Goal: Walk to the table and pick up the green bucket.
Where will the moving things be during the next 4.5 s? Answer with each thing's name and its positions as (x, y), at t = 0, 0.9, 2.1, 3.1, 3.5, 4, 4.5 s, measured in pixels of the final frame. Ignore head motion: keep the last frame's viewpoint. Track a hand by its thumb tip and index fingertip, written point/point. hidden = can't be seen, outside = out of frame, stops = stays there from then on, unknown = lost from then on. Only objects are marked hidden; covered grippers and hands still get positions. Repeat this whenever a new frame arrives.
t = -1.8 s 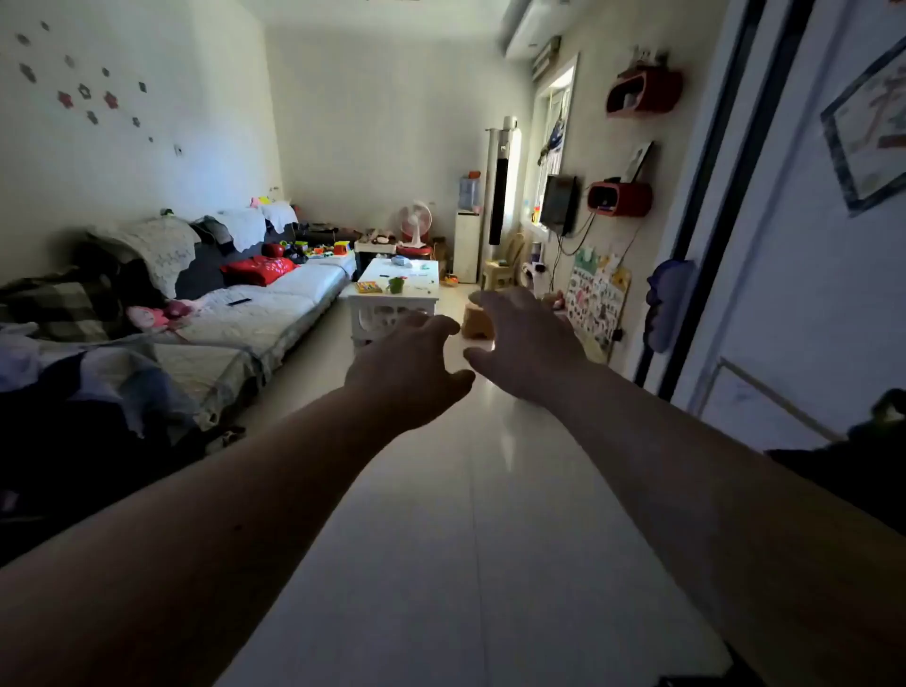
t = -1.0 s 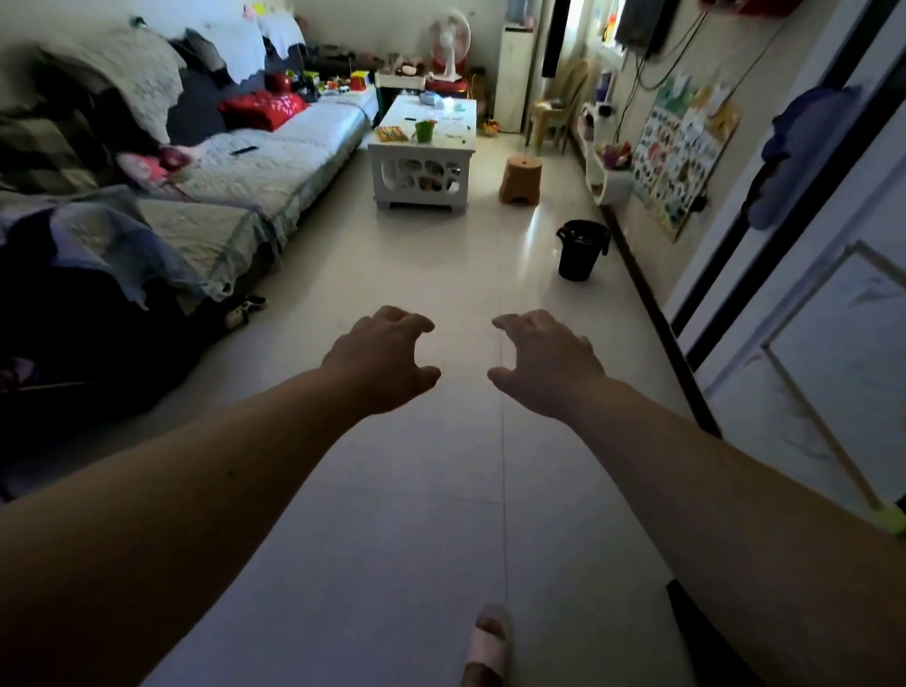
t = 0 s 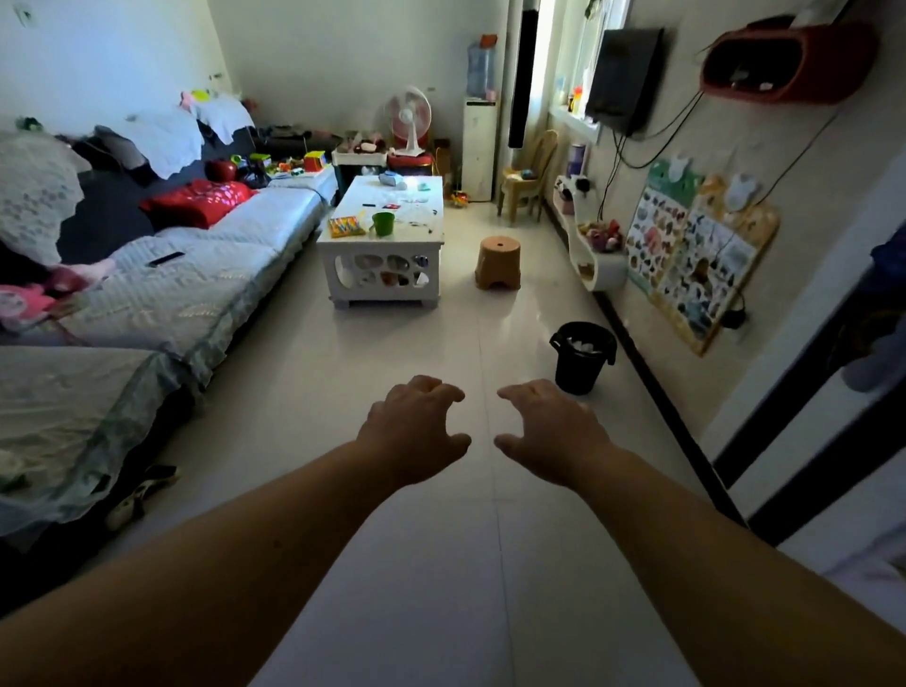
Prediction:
left hand: (472, 436)/(460, 388) (502, 232)/(494, 220) (486, 152)/(479, 149) (412, 136)/(403, 137) (399, 139)/(389, 139) (407, 151)/(396, 151) (400, 193)/(390, 191)
right hand: (491, 436)/(498, 384) (515, 228)/(517, 213) (491, 149)/(490, 142) (418, 139)/(411, 136) (404, 141)/(393, 138) (406, 153)/(393, 150) (399, 196)/(388, 192)

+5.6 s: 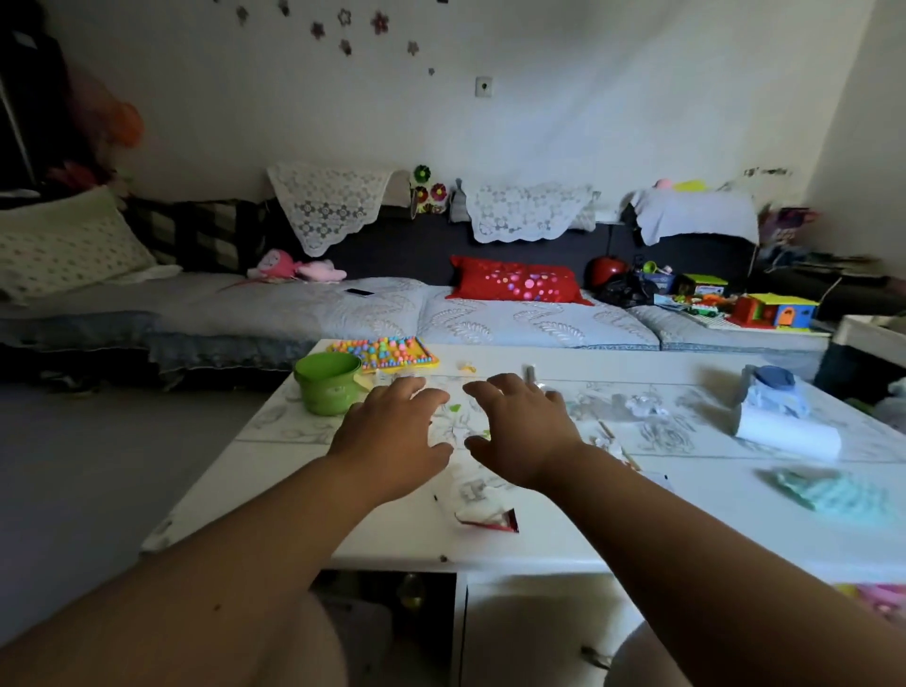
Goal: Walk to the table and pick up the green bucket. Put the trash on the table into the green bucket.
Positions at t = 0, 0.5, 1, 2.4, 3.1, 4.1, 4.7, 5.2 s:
small green bucket: (328, 382) (328, 382) (335, 389) (342, 406) (364, 452) (418, 408) (421, 405) (434, 404)
clear printed plastic wrapper: (478, 492) (478, 492) (478, 492) (478, 492) (478, 492) (478, 492) (472, 479) (440, 396)
left hand: (451, 440)/(447, 386) (428, 472)/(422, 416) (351, 355)/(355, 339) (315, 400)/(312, 398) (340, 459)/(339, 464) (395, 397)/(390, 408) (399, 404)/(395, 407) (417, 403)/(409, 411)
right hand: (465, 435)/(466, 380) (442, 471)/(442, 419) (414, 427)/(415, 396) (465, 483)/(473, 440) (480, 531)/(483, 504) (449, 387)/(448, 376) (485, 485)/(495, 477) (458, 382)/(454, 380)

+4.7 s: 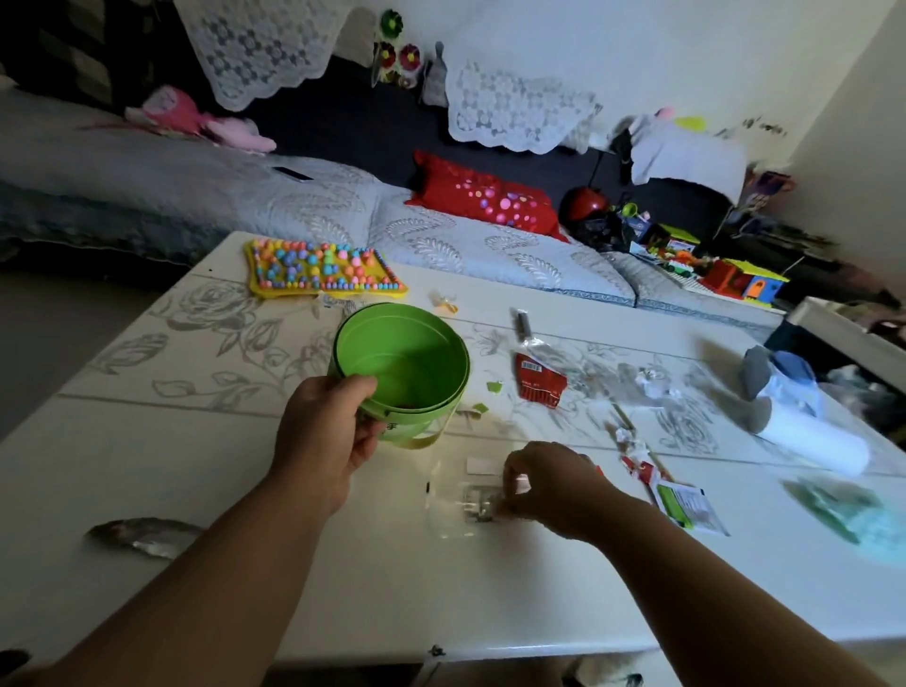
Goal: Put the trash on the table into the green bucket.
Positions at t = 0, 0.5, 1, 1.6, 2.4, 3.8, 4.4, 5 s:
small green bucket: (402, 371) (422, 371) (434, 380) (485, 386) stops
clear printed plastic wrapper: (473, 493) (449, 372) (476, 379) (507, 387) stops
green and white packet: (688, 506) (688, 506) (688, 506) (688, 506) (685, 544) (623, 443) (499, 362) hidden
left hand: (372, 374)/(367, 379) (404, 376)/(388, 385) (429, 387)/(416, 384) (472, 388)/(459, 390) (468, 382)/(464, 386) (478, 391)/(466, 395) (480, 391)/(467, 396) (469, 387)/(462, 390)
right hand: (491, 503)/(505, 491) (483, 353)/(472, 346) (443, 370)/(432, 354) (647, 380)/(649, 369) (685, 522)/(694, 502) (617, 434)/(630, 437) (495, 363)/(510, 355) (633, 440)/(653, 444)

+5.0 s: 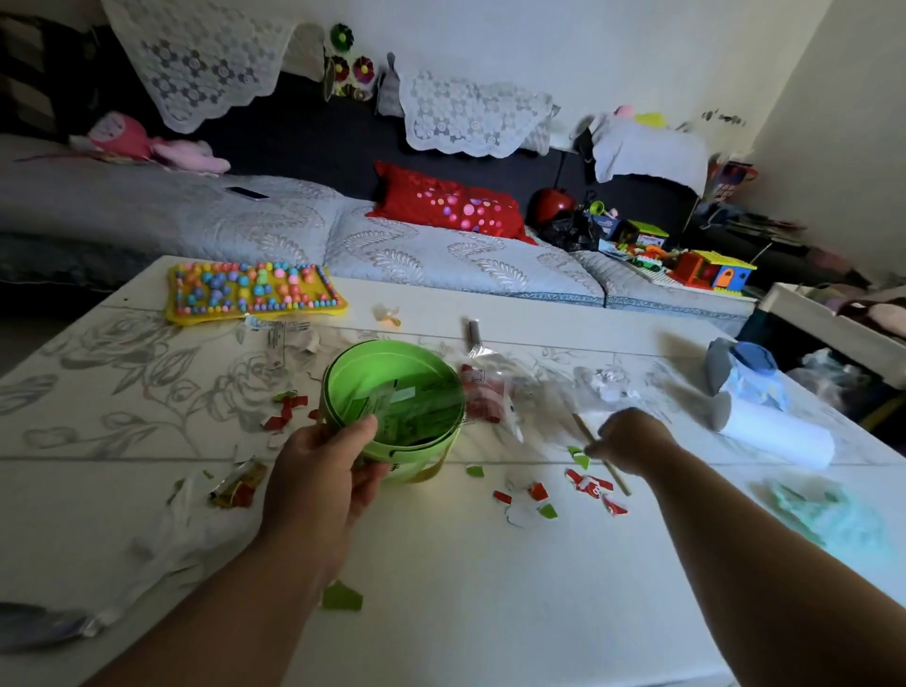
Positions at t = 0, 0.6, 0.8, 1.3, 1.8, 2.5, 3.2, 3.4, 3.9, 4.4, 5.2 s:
small green bucket: (395, 408) (402, 407) (398, 408) (394, 408) (365, 384) (360, 381) (366, 381) (361, 378) (358, 374) (365, 377) (366, 376)
clear printed plastic wrapper: (413, 411) (418, 409) (415, 410) (416, 408) (400, 378) (394, 376) (404, 378) (399, 376) (393, 370) (401, 374) (399, 374)
wooden chopstick: (600, 453) (583, 405) (524, 343) (408, 389) (401, 355) stops
clear plastic bag with round sticker: (545, 394) (545, 394) (545, 394) (545, 394) (545, 394) (545, 394) (545, 372) (544, 367) (564, 381) (567, 343) (490, 367)
dark red snack wrapper: (486, 394) (486, 394) (486, 394) (486, 394) (486, 394) (486, 394) (486, 394) (486, 394) (486, 394) (486, 394) (478, 418)
left hand: (371, 413)/(363, 416) (374, 412)/(367, 414) (371, 410)/(366, 415) (371, 408)/(367, 415) (342, 389)/(340, 391) (337, 388)/(339, 390) (342, 387)/(342, 391) (338, 387)/(336, 389) (334, 382)/(334, 386) (340, 386)/(340, 387) (343, 384)/(338, 384)
right hand: (581, 451)/(604, 453) (633, 414)/(641, 426) (602, 350)/(576, 351) (447, 358)/(423, 346) (489, 379)/(504, 399) (499, 394)/(500, 365) (482, 389)/(507, 392) (476, 385)/(499, 388) (556, 401)/(579, 401) (565, 359)/(567, 366) (479, 398)/(505, 408)

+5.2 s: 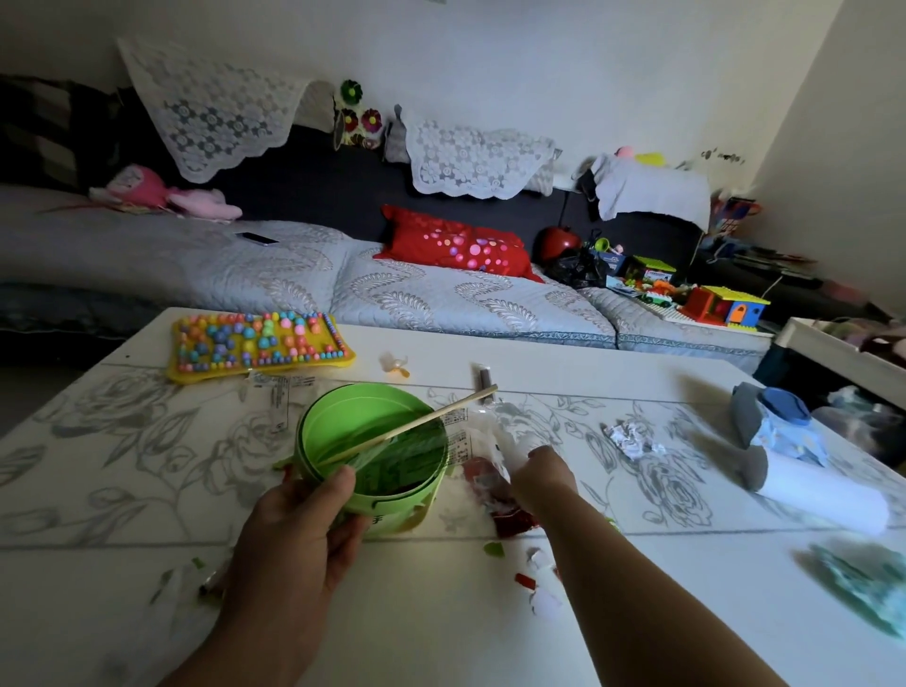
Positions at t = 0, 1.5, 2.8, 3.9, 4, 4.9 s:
wooden chopstick: (411, 425) hidden (491, 404) (443, 415) (446, 416) (451, 420)
clear plastic bag with round sticker: (510, 436) (365, 447) (338, 451) (334, 456) (337, 458) (345, 460)
dark red snack wrapper: (498, 496) (390, 477) hidden (369, 450) (372, 454) (390, 450)
red and white paper scraps: (620, 567) (620, 567) (620, 567) (620, 567) (620, 567) (578, 575)
right hand: (495, 460)/(523, 470) (360, 437)/(356, 374) (357, 439)/(365, 420) (597, 511)/(606, 478) (615, 566)/(628, 526) (534, 563)/(552, 535)

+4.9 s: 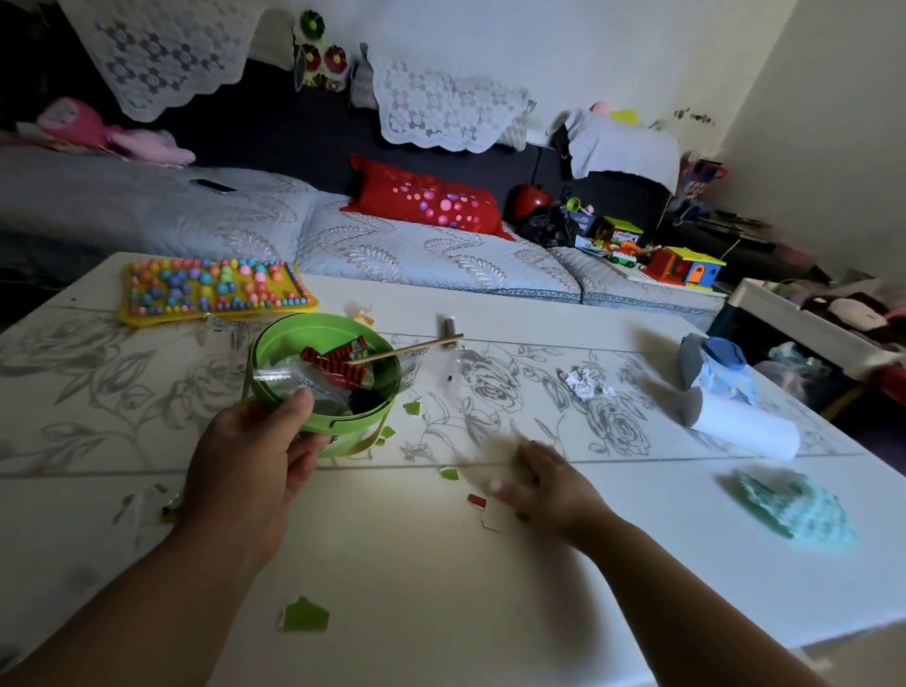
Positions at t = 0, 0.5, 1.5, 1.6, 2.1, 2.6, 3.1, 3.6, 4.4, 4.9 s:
small green bucket: (324, 380) (322, 379) (323, 382) (324, 385) (324, 386) (331, 389) (336, 393) (332, 397) (312, 394) (320, 398)
wooden chopstick: (405, 350) (403, 348) (403, 349) (406, 350) (406, 353) (410, 357) hidden hidden (383, 340) (394, 346)
clear plastic bag with round sticker: (300, 382) (297, 382) (296, 384) (297, 387) (299, 388) (306, 391) (314, 393) (306, 390) (283, 391) (289, 392)
dark red snack wrapper: (338, 363) (334, 361) (333, 363) (334, 366) (335, 368) (341, 371) (344, 377) (343, 376) (318, 372) (325, 377)
red and white paper scraps: (526, 495) (503, 497) (497, 524) (497, 523) (501, 520) (501, 523) (376, 343) (368, 357) hidden hidden
left hand: (302, 382)/(305, 391) (300, 380)/(302, 389) (302, 382)/(304, 394) (302, 383)/(307, 395) (303, 383)/(305, 398) (310, 388)/(310, 401) (316, 392)/(312, 399) (319, 393)/(311, 401) (295, 389)/(295, 393) (301, 391)/(302, 398)
right hand: (484, 484)/(504, 463) (485, 526)/(508, 472) (470, 505)/(475, 491) (486, 489)/(481, 491) (485, 541)/(490, 499) (490, 531)/(504, 531) (355, 320)/(376, 319) (323, 329)/(327, 305) (462, 452)/(493, 432) (495, 545)/(493, 530)

